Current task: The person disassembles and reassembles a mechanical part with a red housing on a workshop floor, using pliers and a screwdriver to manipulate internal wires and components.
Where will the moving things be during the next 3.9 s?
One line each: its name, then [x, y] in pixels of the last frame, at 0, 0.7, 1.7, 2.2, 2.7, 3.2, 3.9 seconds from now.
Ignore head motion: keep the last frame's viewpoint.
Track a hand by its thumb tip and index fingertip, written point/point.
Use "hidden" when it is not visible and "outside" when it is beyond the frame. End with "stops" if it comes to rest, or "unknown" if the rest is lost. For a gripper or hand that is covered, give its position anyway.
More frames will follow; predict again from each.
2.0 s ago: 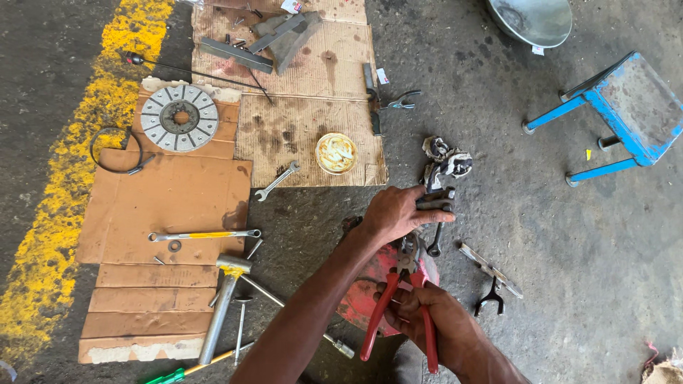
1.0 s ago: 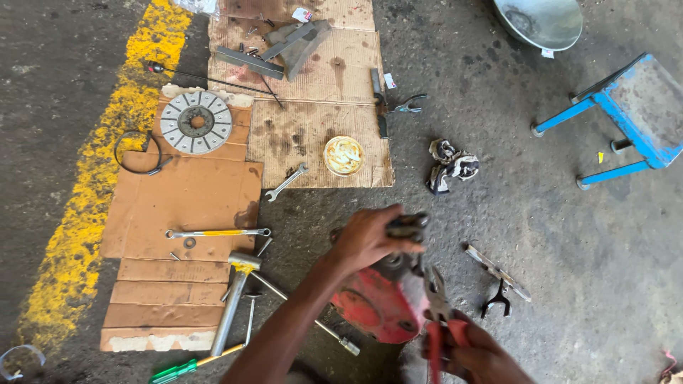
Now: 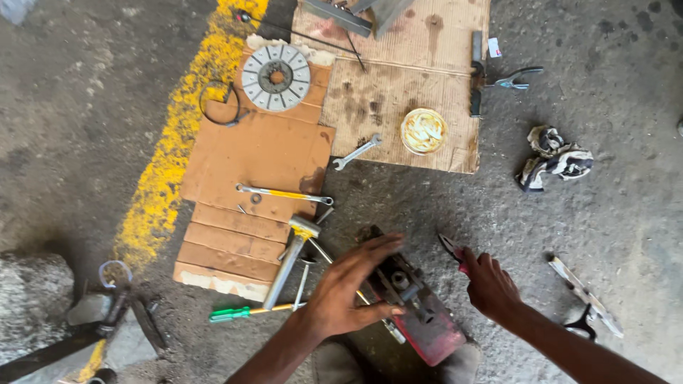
red-handled pliers: [462, 261] [448, 284] stops
red metal housing with linkage: [416, 304] [393, 306] [410, 299] [390, 305] [396, 304] [386, 310] [386, 310]
left hand: [401, 314]/[396, 245] [347, 284]/[339, 260] [376, 271]/[380, 250] [333, 274]/[336, 252] [240, 207]/[237, 201] [257, 206]/[251, 202] [440, 253]/[439, 255]
right hand: [477, 284]/[464, 252] [378, 249]/[366, 241] [422, 265]/[419, 248] [428, 246]/[419, 240] [424, 221]/[414, 216] [435, 208]/[425, 204] [474, 283]/[469, 268]

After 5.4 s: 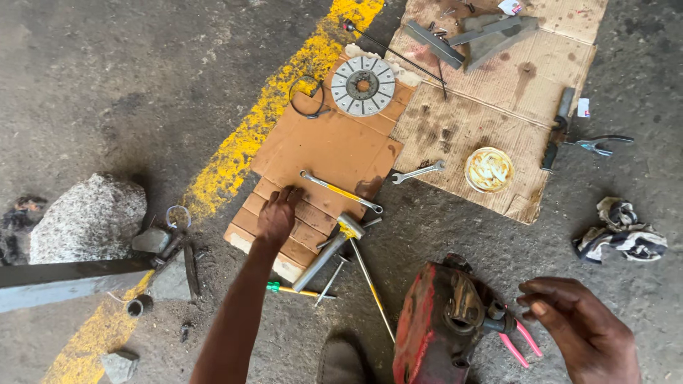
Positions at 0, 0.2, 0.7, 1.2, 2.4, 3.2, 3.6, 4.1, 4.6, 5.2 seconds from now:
red-handled pliers: [506, 332] [506, 332] [506, 332] [506, 332] [506, 332] [506, 332] [506, 332] [506, 332] [506, 332] [499, 303]
red metal housing with linkage: [440, 325] [440, 325] [440, 325] [440, 325] [433, 334] [432, 342] [436, 340] [438, 333] [440, 334] [444, 334]
left hand: [289, 207]/[297, 190] [291, 200]/[294, 190] [348, 220]/[355, 201] outside [498, 308]/[472, 293] [495, 308]/[489, 295] [495, 308]/[488, 298] [497, 307]/[487, 282] [510, 314]/[486, 288] [524, 323]/[508, 294]
right hand: [538, 308]/[533, 286] [544, 300]/[536, 284] [576, 343]/[569, 317] outside [532, 361]/[531, 348] [529, 371]/[531, 361] [525, 359]/[530, 347] [519, 337]/[514, 324] [534, 290]/[542, 276] [493, 318]/[513, 303]

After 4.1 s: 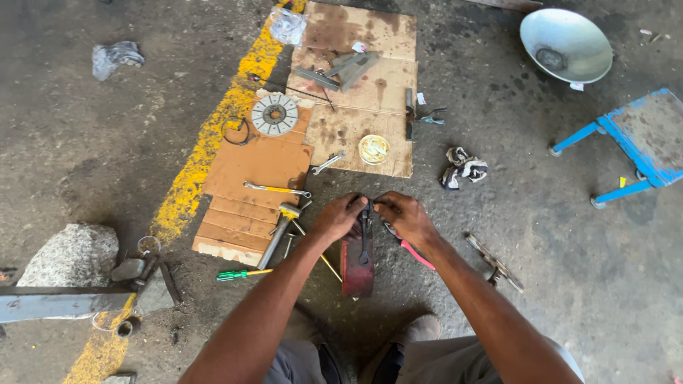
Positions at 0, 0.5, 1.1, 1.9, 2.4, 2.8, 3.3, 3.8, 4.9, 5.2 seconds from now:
red-handled pliers: [406, 244] [406, 244] [406, 240] [428, 233] [425, 222] [423, 220] [422, 223] [425, 226] [420, 216] [417, 214]
left hand: [366, 200]/[365, 198] [373, 202]/[366, 202] [376, 198]/[372, 195] [369, 205]/[367, 202] [377, 206]/[374, 207] [377, 206]/[375, 206] [377, 205]/[374, 202] [378, 206]/[376, 204] [375, 207]/[374, 211] [375, 211]/[375, 213]
right hand: [378, 209]/[378, 208] [407, 210]/[411, 202] [404, 252]/[415, 239] [450, 245]/[423, 216] [447, 232]/[420, 205] [444, 230]/[417, 206] [438, 234]/[418, 212] [423, 238]/[420, 232] [450, 234]/[424, 198] [445, 228]/[422, 190]

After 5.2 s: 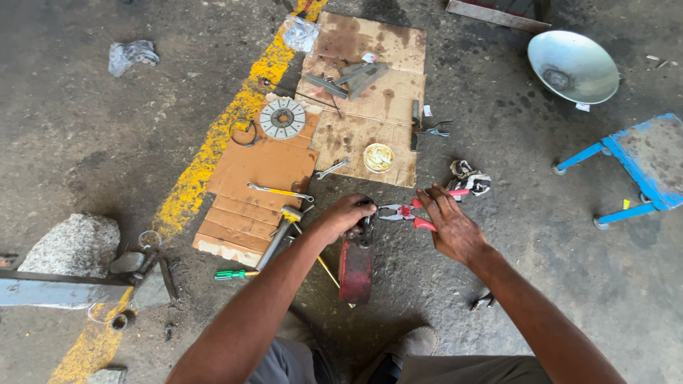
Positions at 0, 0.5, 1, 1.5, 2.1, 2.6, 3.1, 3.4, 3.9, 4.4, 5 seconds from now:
red-handled pliers: [415, 212] [417, 211] [429, 211] [391, 250] [416, 247] [409, 267] [392, 268] [386, 267] stops
left hand: [374, 210]/[374, 212] [375, 209]/[373, 209] [374, 209]/[372, 209] [373, 211]/[369, 195] [368, 220]/[365, 203] [370, 215]/[369, 196] [368, 216]/[370, 196] [363, 211]/[362, 196] [356, 208]/[359, 200] [346, 219]/[351, 216] [349, 218]/[351, 218]
right hand: [442, 229]/[421, 190] [443, 225]/[412, 193] [436, 231]/[423, 219] [385, 264]/[384, 256] [410, 258]/[410, 253] [401, 273]/[409, 264] [390, 267]/[391, 257] [387, 231]/[385, 216] [376, 233]/[379, 213] [383, 227]/[379, 218] [382, 224]/[379, 216]

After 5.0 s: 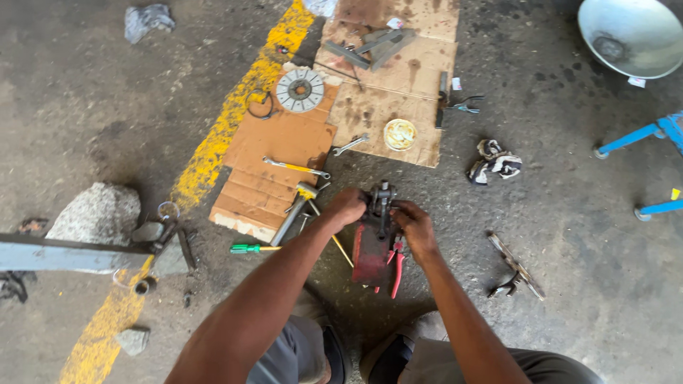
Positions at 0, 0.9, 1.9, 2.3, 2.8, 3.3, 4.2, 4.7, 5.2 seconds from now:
red metal housing with linkage: [372, 243] [367, 244] [372, 243] [374, 241] [377, 245] [376, 242] [390, 249] stops
left hand: [360, 205]/[362, 204] [365, 202]/[365, 204] [361, 206]/[358, 199] [364, 208]/[361, 205] [364, 204]/[369, 195] [362, 200]/[370, 190] [315, 197]/[316, 178] [297, 219]/[300, 210] [343, 137]/[346, 130]
right hand: [393, 213]/[391, 205] [390, 212]/[387, 207] [395, 215]/[390, 210] [391, 221]/[393, 217] [399, 218]/[398, 196] [396, 199]/[392, 193] [514, 235]/[502, 220] [448, 203]/[440, 192] [428, 138]/[439, 121]

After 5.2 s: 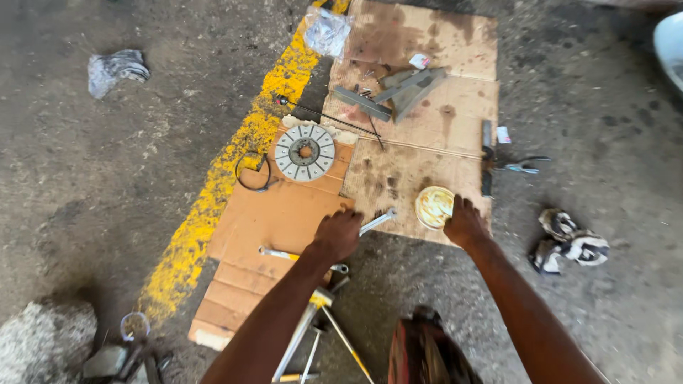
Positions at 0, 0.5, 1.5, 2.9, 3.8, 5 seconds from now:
small metal pin: hidden hidden hidden [372, 126] [343, 218] [500, 283]
left hand: [355, 231]/[358, 221] [358, 133]/[357, 125] [365, 126]/[360, 115] [370, 132]/[368, 126] [343, 221]/[340, 217] [494, 294]/[494, 279]
right hand: [447, 221]/[456, 201] [381, 206]/[400, 177] [386, 210]/[406, 183] [387, 216]/[408, 188] [471, 238]/[472, 233] [508, 290]/[506, 280]

